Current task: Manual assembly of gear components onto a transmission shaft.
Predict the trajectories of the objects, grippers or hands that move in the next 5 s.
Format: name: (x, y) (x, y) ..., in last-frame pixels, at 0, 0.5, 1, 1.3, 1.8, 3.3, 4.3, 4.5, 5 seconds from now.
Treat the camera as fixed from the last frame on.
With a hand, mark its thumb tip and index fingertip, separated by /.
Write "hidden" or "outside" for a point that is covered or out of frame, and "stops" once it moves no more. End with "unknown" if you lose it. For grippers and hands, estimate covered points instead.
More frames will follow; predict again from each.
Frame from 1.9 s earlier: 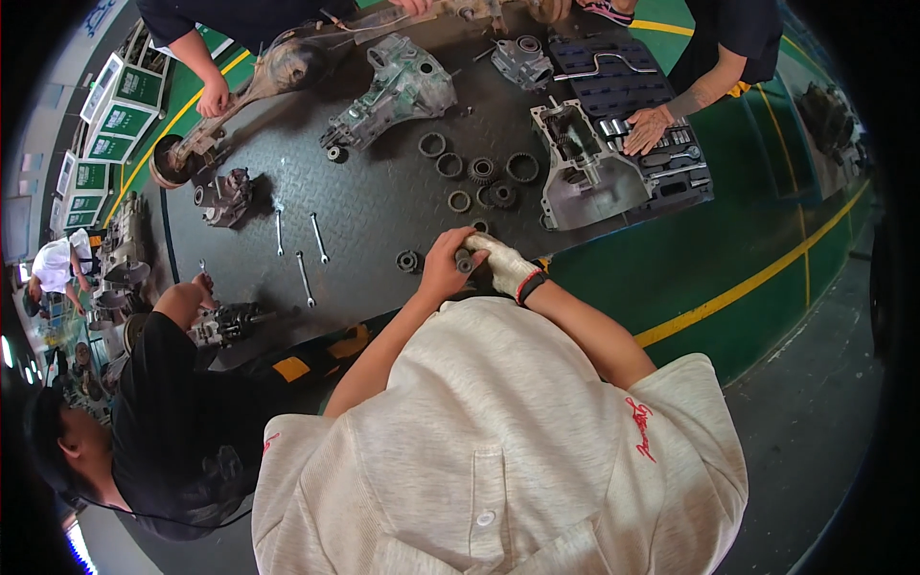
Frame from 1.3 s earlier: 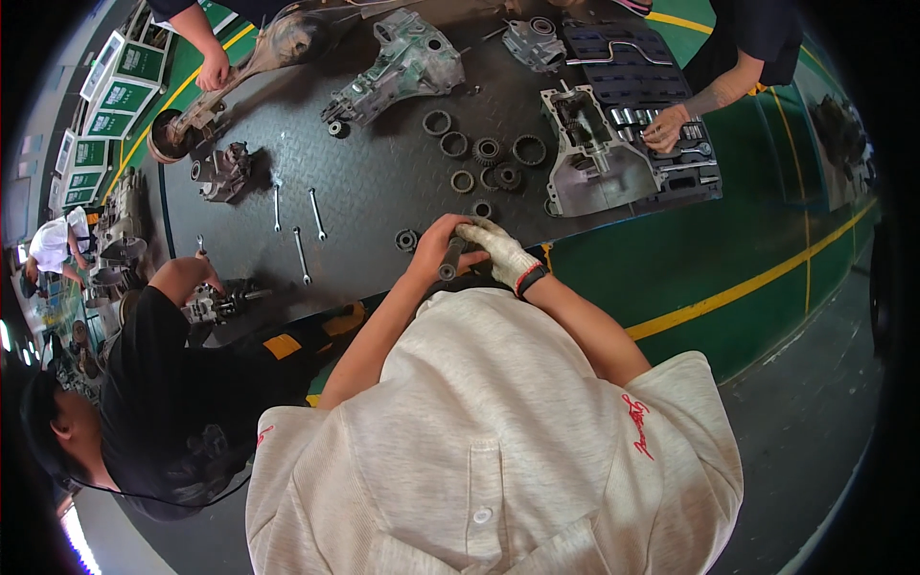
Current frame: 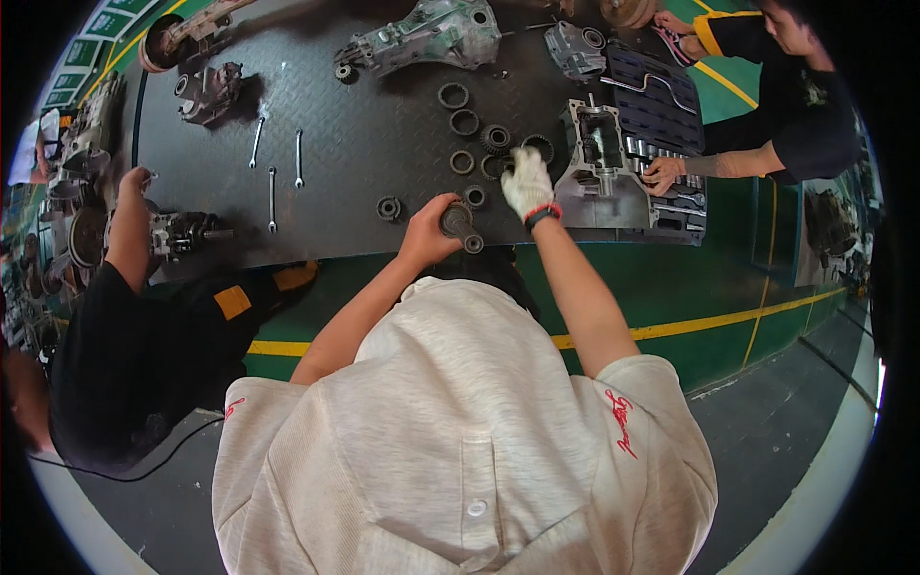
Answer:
wide straight-toothed gear: (510, 167) (502, 168) (503, 160) (461, 237) (427, 255) (489, 167) (461, 157) stops
small helical gear: (474, 196) (474, 196) (474, 196) (474, 196) (474, 196) (474, 196) (478, 189) (497, 184) (481, 192)
right hand: (511, 173)/(518, 154) (502, 191)/(513, 155) (494, 186)/(513, 143) (497, 262)/(476, 179) (473, 264)/(444, 193) (488, 181)/(508, 148) (479, 202)/(487, 181) (506, 187)/(504, 166) (485, 199)/(502, 176)

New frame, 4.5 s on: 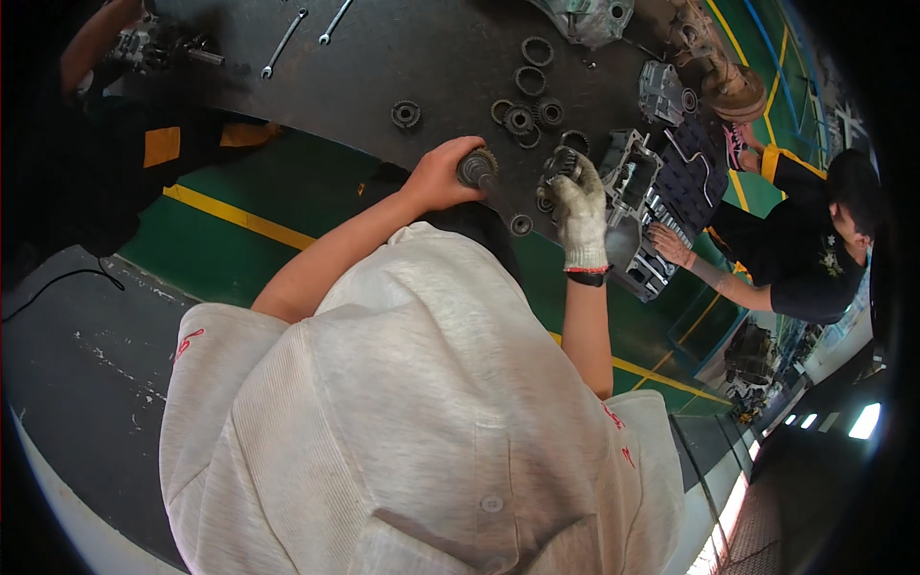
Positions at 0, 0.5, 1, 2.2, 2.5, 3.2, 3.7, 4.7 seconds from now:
splined transmission shaft: (479, 170) (476, 171) (480, 172) (484, 167) (488, 164) (510, 171) (507, 171) (532, 169)
large helical gear: (549, 111) (549, 111) (546, 111) (567, 106) (620, 186) (537, 214) (481, 177) (513, 172)
small helical gear: (558, 170) (512, 155) stops
left hand: (487, 189)/(484, 144) (487, 192)/(486, 149) (491, 191)/(487, 147) (497, 187)/(491, 143) (496, 185)/(493, 140) (508, 191)/(513, 150) (502, 189)/(505, 146) (539, 185)/(522, 141)
right hand: (552, 173)/(556, 150) (504, 159)/(530, 148) (540, 131)/(550, 95) (554, 111)/(572, 100) (656, 188)/(625, 143) (515, 234)/(598, 148) (467, 191)/(521, 135) (533, 154)/(529, 125)

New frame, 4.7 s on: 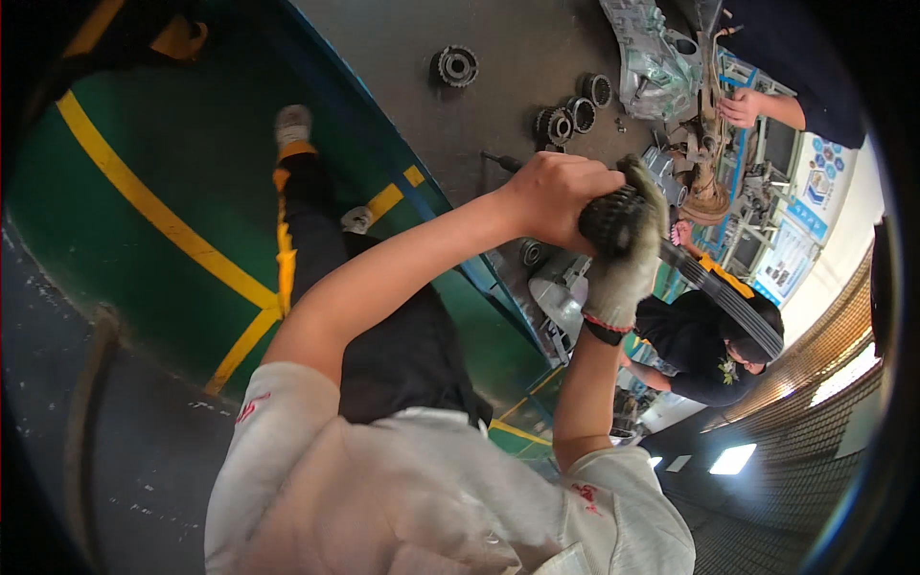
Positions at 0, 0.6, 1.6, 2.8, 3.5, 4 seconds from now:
splined transmission shaft: (611, 223) (622, 265) (629, 230) (551, 223) (528, 201) (533, 203)
large helical gear: (621, 223) (646, 278) (632, 229) (589, 236) (754, 383) (684, 283)
left hand: (604, 244)/(620, 186) (610, 270)/(626, 238) (613, 239)/(633, 197) (546, 237)/(562, 186) (521, 232)/(546, 185) (530, 229)/(551, 180)
right hand: (647, 211)/(637, 173) (693, 288)/(680, 253) (662, 214)/(666, 196) (565, 237)/(619, 215) (766, 406)/(772, 332) (702, 287)/(692, 255)

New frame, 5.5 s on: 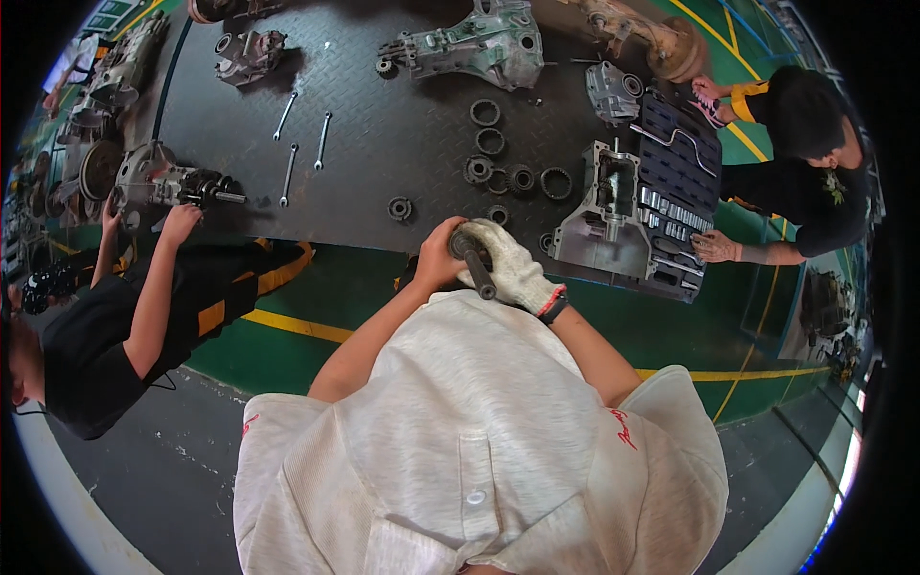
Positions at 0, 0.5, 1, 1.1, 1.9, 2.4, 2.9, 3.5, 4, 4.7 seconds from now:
splined transmission shaft: (464, 246) (464, 241) (464, 239) (462, 240) (456, 250) (456, 247) (460, 238) (467, 232) (472, 232) (487, 232)
small helical gear: (497, 216) (497, 216) (497, 216) (497, 216) (497, 216) (500, 216) (557, 251) (543, 282) (484, 274) (462, 241)
right hand: (465, 274)/(469, 229) (451, 257)/(463, 218) (455, 258)/(463, 221) (453, 259)/(462, 223) (480, 270)/(496, 240) (488, 231)/(501, 202) (586, 266)/(555, 213) (595, 308)/(551, 226) (493, 297)/(506, 224) (465, 254)/(468, 213)

